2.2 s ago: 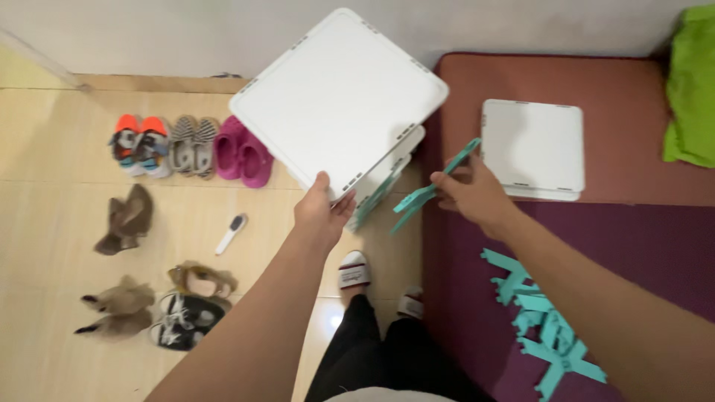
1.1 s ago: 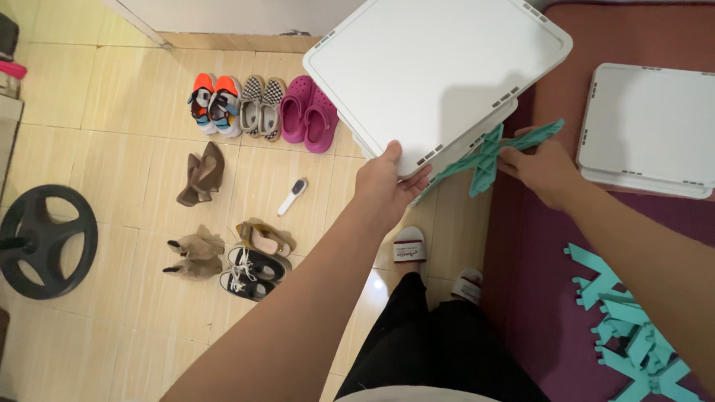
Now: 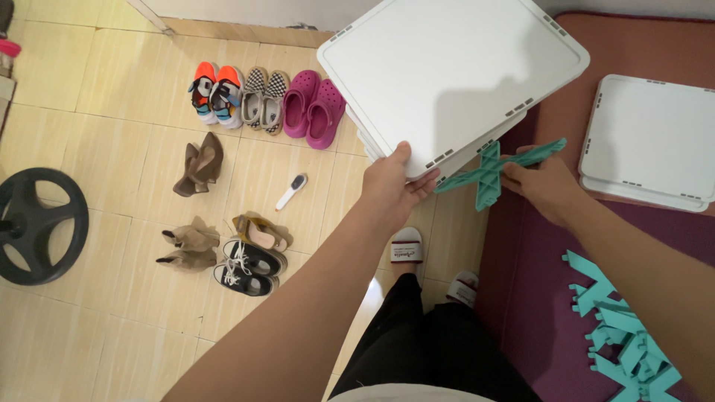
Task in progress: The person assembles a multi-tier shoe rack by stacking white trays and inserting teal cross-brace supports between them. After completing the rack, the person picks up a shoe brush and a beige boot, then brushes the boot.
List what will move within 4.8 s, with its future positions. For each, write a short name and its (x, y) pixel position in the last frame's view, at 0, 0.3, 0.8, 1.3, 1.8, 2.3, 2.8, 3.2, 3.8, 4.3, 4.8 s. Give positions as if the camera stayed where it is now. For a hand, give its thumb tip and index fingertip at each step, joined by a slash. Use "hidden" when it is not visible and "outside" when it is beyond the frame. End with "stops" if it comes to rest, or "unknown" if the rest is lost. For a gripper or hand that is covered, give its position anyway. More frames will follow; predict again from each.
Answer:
white multi-tier shoe rack: (449, 80) (449, 80) (446, 84) (435, 85) (430, 98) (436, 138) (435, 180) (426, 193) stops
teal cross brace: (489, 174) (487, 171) (479, 163) (468, 164) (454, 165) (445, 185) (422, 217) (415, 226) stops
left hand: (402, 143)/(413, 153) (402, 143)/(415, 155) (405, 148)/(416, 156) (427, 171)/(423, 169) (426, 163)/(400, 161) (398, 168)/(396, 164) (382, 175)/(373, 163) (380, 184)/(369, 175) (381, 178)/(383, 180) (378, 178)/(382, 184) (375, 177)/(378, 179)
right hand: (509, 164)/(515, 150) (508, 160)/(514, 147) (489, 154)/(499, 139) (473, 145)/(471, 133) (547, 76)/(515, 77) (517, 119)/(505, 116) (503, 166)/(492, 160) (489, 172)/(483, 162) (494, 171)/(485, 165) (492, 171)/(481, 162) (486, 170)/(480, 167)

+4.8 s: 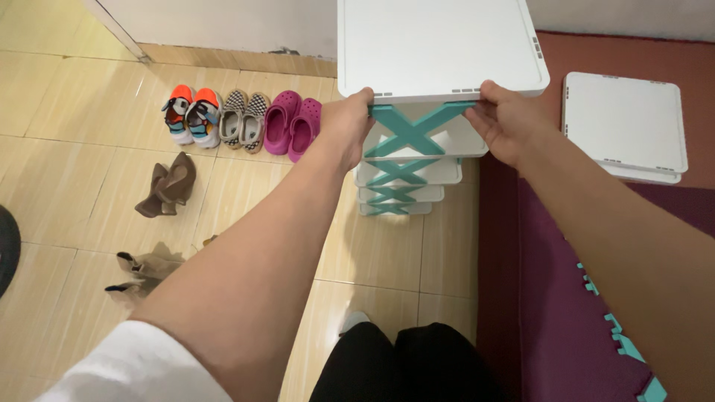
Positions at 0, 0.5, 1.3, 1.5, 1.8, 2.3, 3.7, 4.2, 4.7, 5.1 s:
white multi-tier shoe rack: (428, 92) (426, 94) (431, 94) (433, 94) (431, 96) (431, 97) (421, 112) stops
teal cross brace: (412, 133) (410, 134) (408, 131) (411, 133) (408, 134) (406, 134) (416, 157) stops
left hand: (370, 91)/(371, 103) (372, 101)/(371, 110) (381, 96)/(381, 110) (382, 101)/(381, 117) (381, 101)/(382, 111) (371, 103)/(376, 108) (373, 325)/(373, 318) outside outside outside
right hand: (485, 82)/(477, 88) (477, 94)/(469, 96) (466, 95)/(461, 96) (465, 98)/(463, 100) (459, 98)/(457, 98) (463, 98)/(459, 102) (537, 397)/(517, 351) outside outside outside

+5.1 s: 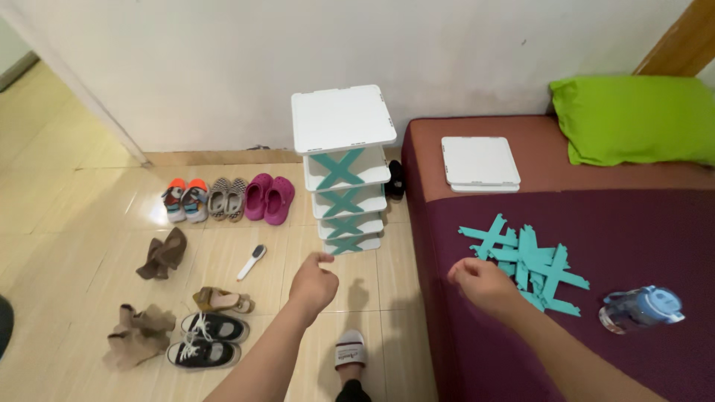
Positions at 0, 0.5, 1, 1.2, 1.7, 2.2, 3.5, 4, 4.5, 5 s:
white multi-tier shoe rack: (345, 165) (345, 165) (345, 165) (345, 165) (345, 165) (345, 165) (360, 154) (378, 148) (382, 143) (372, 150)
teal cross brace: (337, 170) (337, 170) (337, 170) (337, 170) hidden hidden hidden (327, 141) (331, 147) hidden
left hand: (327, 281)/(329, 262) (357, 164)/(343, 155) (329, 116)/(310, 102) (333, 122)/(316, 109) (338, 130)/(324, 115) (335, 122)/(320, 110) (317, 152)/(312, 166) (330, 128)/(332, 135) (333, 151)/(336, 152) (407, 114)/(398, 132)
right hand: (453, 267)/(449, 279) (443, 199)/(451, 198) (360, 129)/(369, 117) (345, 133)/(354, 117) (343, 135)/(350, 120) (352, 119)/(358, 103) (399, 134)/(394, 142) (385, 143)/(383, 146) (379, 161)/(378, 166) (459, 183)/(456, 189)

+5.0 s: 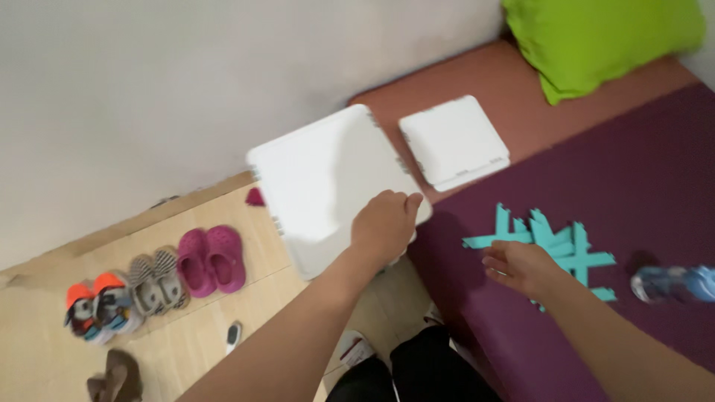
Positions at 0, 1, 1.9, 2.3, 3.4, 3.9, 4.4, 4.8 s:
teal cross brace: (582, 260) (601, 276) (621, 228) (576, 162) (409, 154) (407, 177) (384, 190) (336, 170)
left hand: (416, 196)/(404, 218) (554, 241)/(556, 233) (583, 219)/(570, 221) (517, 170)/(517, 180) (236, 236)/(244, 229) (263, 264)/(270, 251) (286, 289)/(293, 280) (278, 277)/(284, 267)
right hand: (495, 244)/(487, 246) (601, 294)/(602, 305) (632, 251)/(621, 252) (596, 192)/(577, 195) (418, 157)/(405, 166) (430, 172)/(408, 183) (390, 198)/(385, 196) (332, 181)/(333, 173)

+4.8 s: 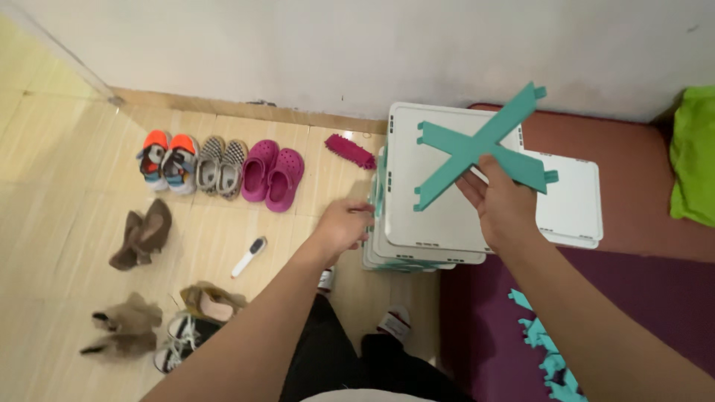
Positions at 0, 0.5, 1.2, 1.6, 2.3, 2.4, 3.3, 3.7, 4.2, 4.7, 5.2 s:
teal cross brace: (475, 150) (456, 140) (432, 137) (419, 138) (428, 157) (423, 158) (410, 157) (414, 159) (427, 160) (417, 160) (414, 158)
left hand: (369, 217)/(374, 211) (364, 192)/(373, 193) (358, 168)/(369, 169) (366, 149)/(375, 148) (395, 122)/(401, 135) (395, 126)/(400, 138) (387, 125)/(392, 134) (396, 123)/(405, 128) (397, 178)/(401, 167) (401, 175)/(393, 166) (401, 177)/(392, 166)
right hand: (484, 157)/(482, 151) (455, 140)/(458, 134) (424, 131)/(430, 125) (407, 134)/(415, 126) (412, 146)/(412, 163) (408, 147)/(408, 163) (396, 147)/(402, 157) (387, 190)/(399, 190) (396, 191)/(403, 200) (399, 182)/(400, 184) (397, 181)/(400, 184)

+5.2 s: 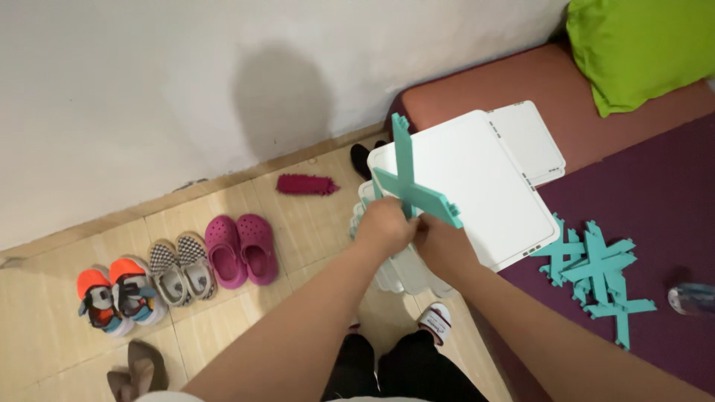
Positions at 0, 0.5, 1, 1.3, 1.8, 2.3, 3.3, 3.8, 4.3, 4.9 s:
teal cross brace: (597, 266) (597, 266) (597, 266) (597, 266) (597, 266) (597, 266) (615, 258) outside outside (612, 254)
left hand: (418, 222)/(400, 214) (398, 176)/(386, 131) (401, 176)/(388, 138) (501, 126)/(481, 139) outside (698, 296)/(702, 282) (595, 265)/(597, 260) outside/(706, 224) outside (647, 325)/(627, 308)
right hand: (415, 229)/(417, 228) (418, 205)/(417, 186) (410, 196)/(408, 176) (470, 214)/(463, 175) (698, 306)/(677, 302) outside (623, 285)/(624, 287) outside outside (702, 279)/(675, 274)

